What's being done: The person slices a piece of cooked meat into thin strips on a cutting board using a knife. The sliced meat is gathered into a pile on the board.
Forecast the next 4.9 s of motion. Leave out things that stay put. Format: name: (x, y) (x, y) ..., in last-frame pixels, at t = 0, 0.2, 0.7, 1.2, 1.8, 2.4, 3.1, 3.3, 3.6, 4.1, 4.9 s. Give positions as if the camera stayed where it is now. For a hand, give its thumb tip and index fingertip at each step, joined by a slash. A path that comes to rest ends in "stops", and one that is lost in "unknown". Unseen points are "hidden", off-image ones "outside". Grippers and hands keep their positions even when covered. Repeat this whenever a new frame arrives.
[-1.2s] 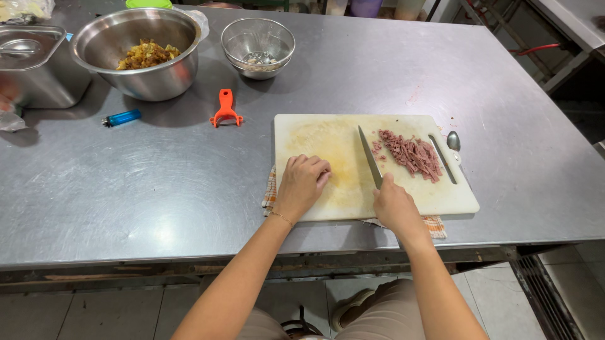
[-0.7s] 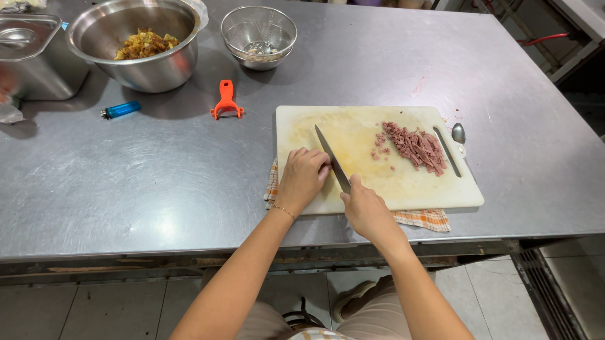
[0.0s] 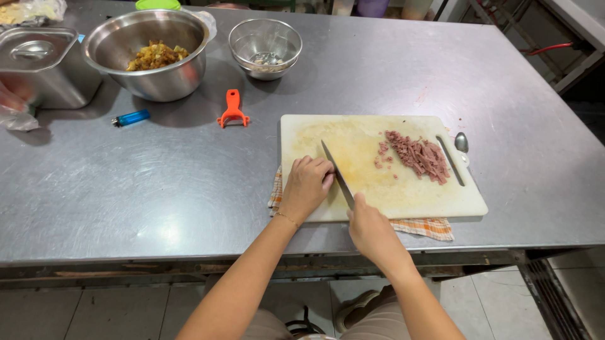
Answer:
kitchen knife: (339, 178) (357, 177) (377, 172) (335, 173) (327, 159) (379, 169) (344, 169) (331, 169) (323, 156) (326, 161) (376, 160)
piece of cooked meat: (331, 173) (329, 175) (327, 174) (328, 171) (327, 173) (324, 174) (319, 173) stops
right hand: (349, 213)/(356, 204) (367, 212)/(374, 200) (380, 202)/(390, 198) (344, 205)/(353, 199) (338, 194)/(343, 188) (385, 200)/(394, 196) (350, 198)/(360, 192) (339, 200)/(350, 194) (332, 186)/(337, 180) (334, 196)/(341, 190) (382, 191)/(391, 187)

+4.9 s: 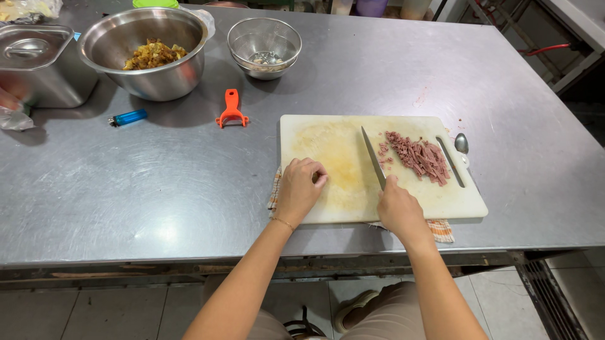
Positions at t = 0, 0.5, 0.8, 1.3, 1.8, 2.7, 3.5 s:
kitchen knife: (375, 161) (333, 165) (323, 166) (317, 155) (356, 164) (334, 169) (313, 152)
right hand: (381, 193)/(390, 189) (340, 195)/(349, 189) (330, 197)/(339, 190) (327, 186)/(331, 179) (365, 194)/(372, 186) (343, 200)/(352, 199) (319, 181)/(326, 178)

